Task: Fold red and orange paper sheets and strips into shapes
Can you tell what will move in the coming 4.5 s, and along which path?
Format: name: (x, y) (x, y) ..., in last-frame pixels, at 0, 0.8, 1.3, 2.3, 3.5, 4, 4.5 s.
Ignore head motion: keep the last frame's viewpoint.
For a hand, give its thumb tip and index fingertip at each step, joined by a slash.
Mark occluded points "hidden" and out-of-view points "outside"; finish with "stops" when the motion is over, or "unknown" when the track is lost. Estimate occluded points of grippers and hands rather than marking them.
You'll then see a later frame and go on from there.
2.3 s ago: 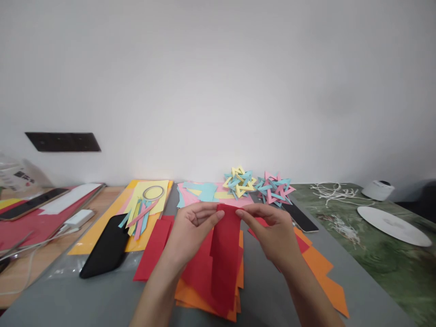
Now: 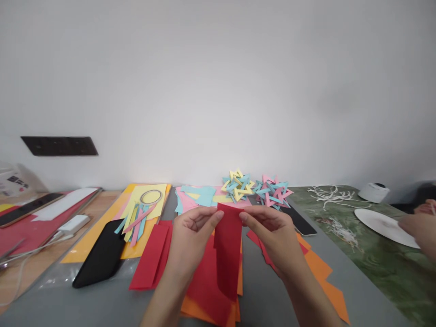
folded red paper: (228, 250) (225, 248) (230, 247) (236, 260) (240, 263) (243, 261) (238, 253)
left hand: (222, 215)/(221, 212) (221, 213)/(218, 208) (223, 213)/(220, 209) (221, 216)/(217, 204) (220, 212)/(220, 211) (225, 217)/(223, 212) (226, 217)/(224, 211)

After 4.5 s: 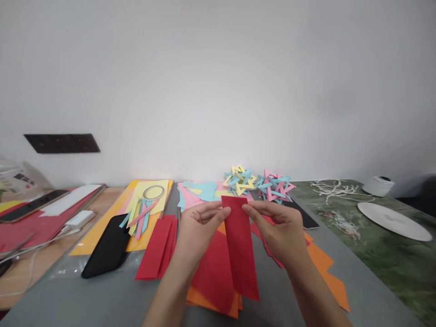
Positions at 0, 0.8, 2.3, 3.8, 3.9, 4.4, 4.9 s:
folded red paper: (240, 245) (236, 233) (232, 223) (234, 208) (232, 207) (231, 203) (229, 200)
left hand: (228, 210)/(226, 205) (229, 214)/(228, 214) (225, 209)/(226, 214) (232, 214)/(232, 220) stops
right hand: (247, 210)/(244, 208) (243, 209)/(235, 206) (237, 211)/(234, 210) (242, 207)/(238, 211) (241, 208)/(237, 207) (239, 208)/(233, 211) (240, 210)/(233, 213)

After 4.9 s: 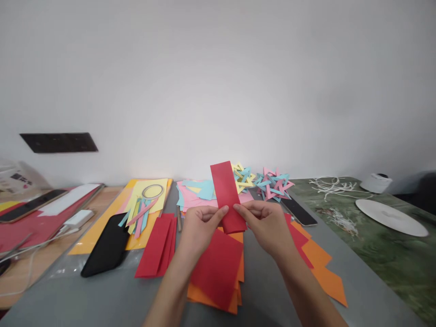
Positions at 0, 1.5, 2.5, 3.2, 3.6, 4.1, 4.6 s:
folded red paper: (228, 197) (227, 182) (220, 230) (213, 242) (220, 226) (219, 210) (214, 198)
left hand: (229, 208)/(230, 217) (227, 207)/(226, 213) (215, 225)/(212, 227) (212, 212)/(209, 215) (217, 214)/(213, 219) (218, 210)/(213, 217) (218, 209)/(212, 216)
right hand: (238, 207)/(232, 210) (240, 199)/(236, 210) (226, 209)/(228, 211) (223, 212)/(223, 214) (225, 208)/(224, 213) stops

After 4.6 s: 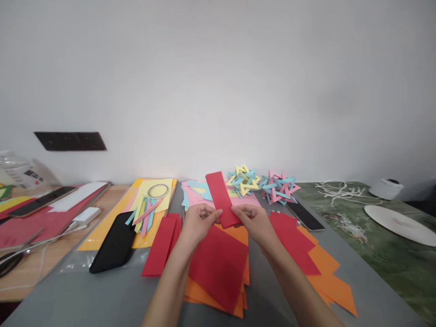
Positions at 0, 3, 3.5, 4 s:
folded red paper: (222, 199) (176, 235) stops
red square paper sheet: (218, 265) (223, 220) (223, 212) (215, 209)
left hand: (225, 210)/(219, 217) (210, 204)/(203, 217) (210, 207)/(207, 217) (220, 213)/(216, 201)
right hand: (234, 208)/(230, 213) (240, 216)/(230, 207) (237, 209)/(229, 204) (226, 213)/(216, 202)

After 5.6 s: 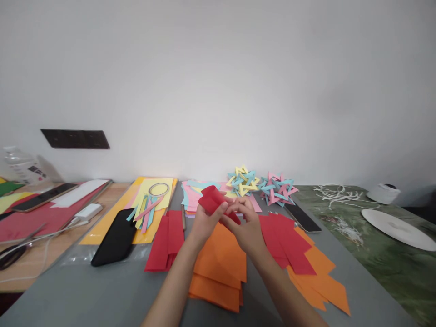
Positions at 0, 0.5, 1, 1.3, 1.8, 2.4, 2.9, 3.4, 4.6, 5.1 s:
red square paper sheet: (217, 203) (223, 212) (217, 220) (213, 218) (215, 224) (225, 226) (226, 224) (228, 223) (232, 222) (233, 224)
left hand: (228, 203)/(228, 198) (223, 198)/(228, 195) (217, 194)/(220, 197) (209, 190)/(210, 199) (222, 198)/(223, 204) (234, 213)/(230, 196) (224, 204)/(223, 197) (225, 203)/(222, 198) (226, 202)/(223, 196) (226, 203)/(224, 195)
right hand: (223, 214)/(228, 215) (223, 212)/(225, 207) (215, 232)/(215, 239) (213, 229)/(215, 237) (215, 239)/(211, 234) (235, 206)/(232, 202) (239, 203)/(237, 200) (241, 202)/(237, 199) (244, 202)/(239, 198) (245, 201)/(243, 199)

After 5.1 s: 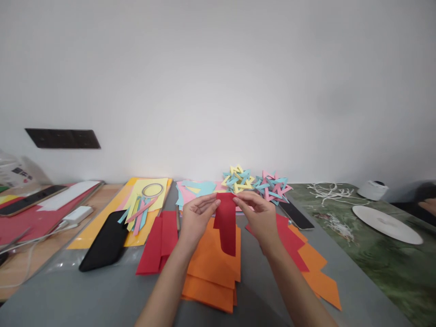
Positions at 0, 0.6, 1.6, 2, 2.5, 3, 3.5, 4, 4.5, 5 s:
red square paper sheet: (227, 223) (224, 224) (222, 224) (223, 225) (225, 233) (226, 236) (226, 233) (223, 239) (226, 232) (226, 230)
left hand: (220, 203)/(218, 194) (220, 202)/(218, 200) (218, 203)/(216, 199) (218, 203)/(217, 197) (219, 204)/(218, 199) (218, 203)/(218, 200) (220, 205)/(216, 196) (217, 203)/(217, 200) (219, 206)/(216, 207) (222, 210)/(220, 212)
right hand: (239, 200)/(237, 199) (238, 200)/(237, 197) (234, 203)/(234, 202) (235, 203)/(235, 202) (235, 204)/(236, 202) (235, 204)/(235, 204) (233, 204)/(234, 205) (232, 204)/(231, 203) (230, 205)/(229, 204) (231, 204)/(229, 209)

